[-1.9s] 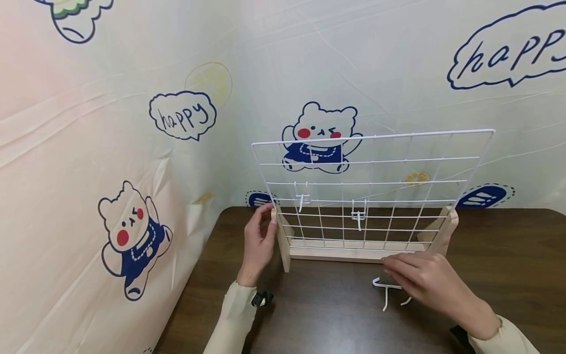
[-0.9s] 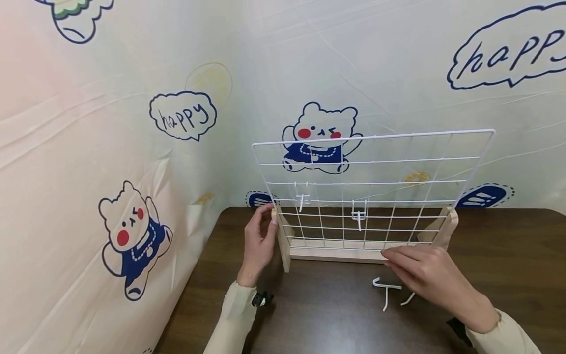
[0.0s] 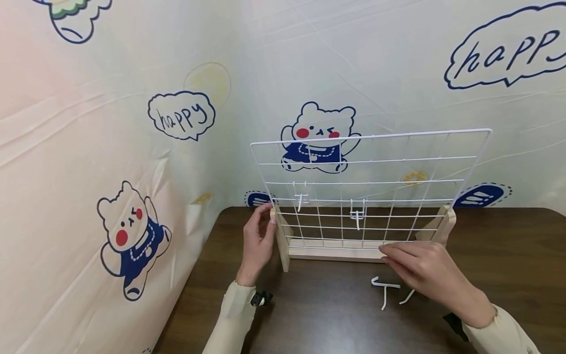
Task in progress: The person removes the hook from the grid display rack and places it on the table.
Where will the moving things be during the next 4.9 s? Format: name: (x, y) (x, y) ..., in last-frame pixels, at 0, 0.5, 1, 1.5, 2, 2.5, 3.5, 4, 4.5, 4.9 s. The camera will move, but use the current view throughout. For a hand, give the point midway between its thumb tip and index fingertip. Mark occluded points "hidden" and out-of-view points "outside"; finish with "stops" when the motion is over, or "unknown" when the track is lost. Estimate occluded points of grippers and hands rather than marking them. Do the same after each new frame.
right hand: (375, 256) (373, 250) (372, 247) (371, 245) (365, 241) (365, 239) (363, 233) (364, 233) (358, 229) (355, 228)

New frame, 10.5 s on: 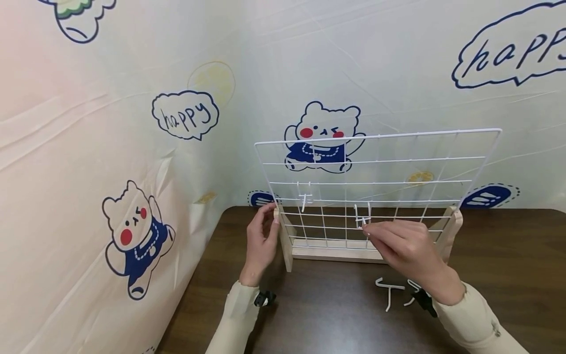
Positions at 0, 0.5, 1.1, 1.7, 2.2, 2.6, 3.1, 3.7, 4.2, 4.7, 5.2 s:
white wire hook: (363, 219) (363, 221) (365, 223) (366, 225) (366, 227) (368, 228) (366, 230) (369, 237) (368, 241) (369, 245) (368, 251)
right hand: (358, 233) (358, 235) (360, 236) (361, 239) (361, 240) (363, 241) (362, 243) (365, 251) (364, 253) (365, 258) (364, 263)

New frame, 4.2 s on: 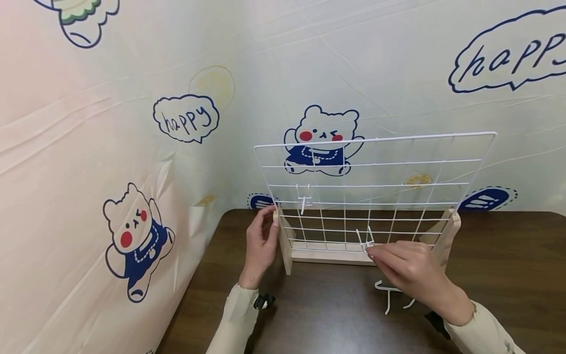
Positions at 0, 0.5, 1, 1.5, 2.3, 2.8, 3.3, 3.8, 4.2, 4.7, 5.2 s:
white wire hook: (367, 243) (367, 247) (366, 253) (365, 259) (365, 263) (367, 267) (363, 272) (360, 277) (360, 278) (359, 280) (359, 283)
right hand: (363, 255) (364, 260) (363, 265) (361, 272) (361, 276) (363, 278) (360, 284) (355, 291) (354, 292) (355, 294) (355, 296)

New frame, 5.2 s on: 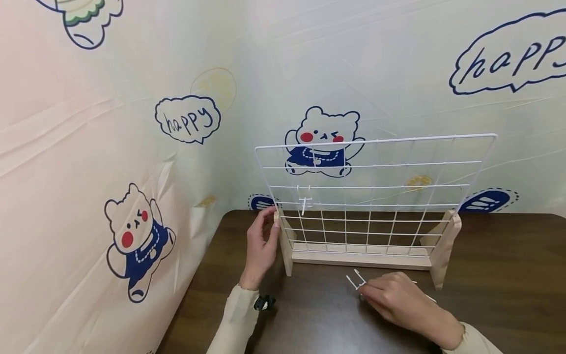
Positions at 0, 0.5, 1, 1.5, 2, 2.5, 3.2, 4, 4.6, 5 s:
right hand: (355, 297) (354, 300) (356, 302) (357, 302) (357, 302) (355, 300) (355, 302) (358, 305) (357, 311) (356, 312)

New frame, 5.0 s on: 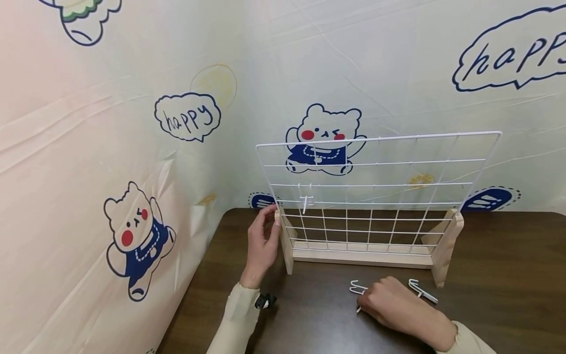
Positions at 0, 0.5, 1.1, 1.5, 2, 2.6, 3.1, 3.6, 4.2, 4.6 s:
right hand: (358, 311) (357, 313) (359, 313) (357, 315) (354, 314) (347, 300) (346, 293) (347, 283) (346, 276) (344, 269)

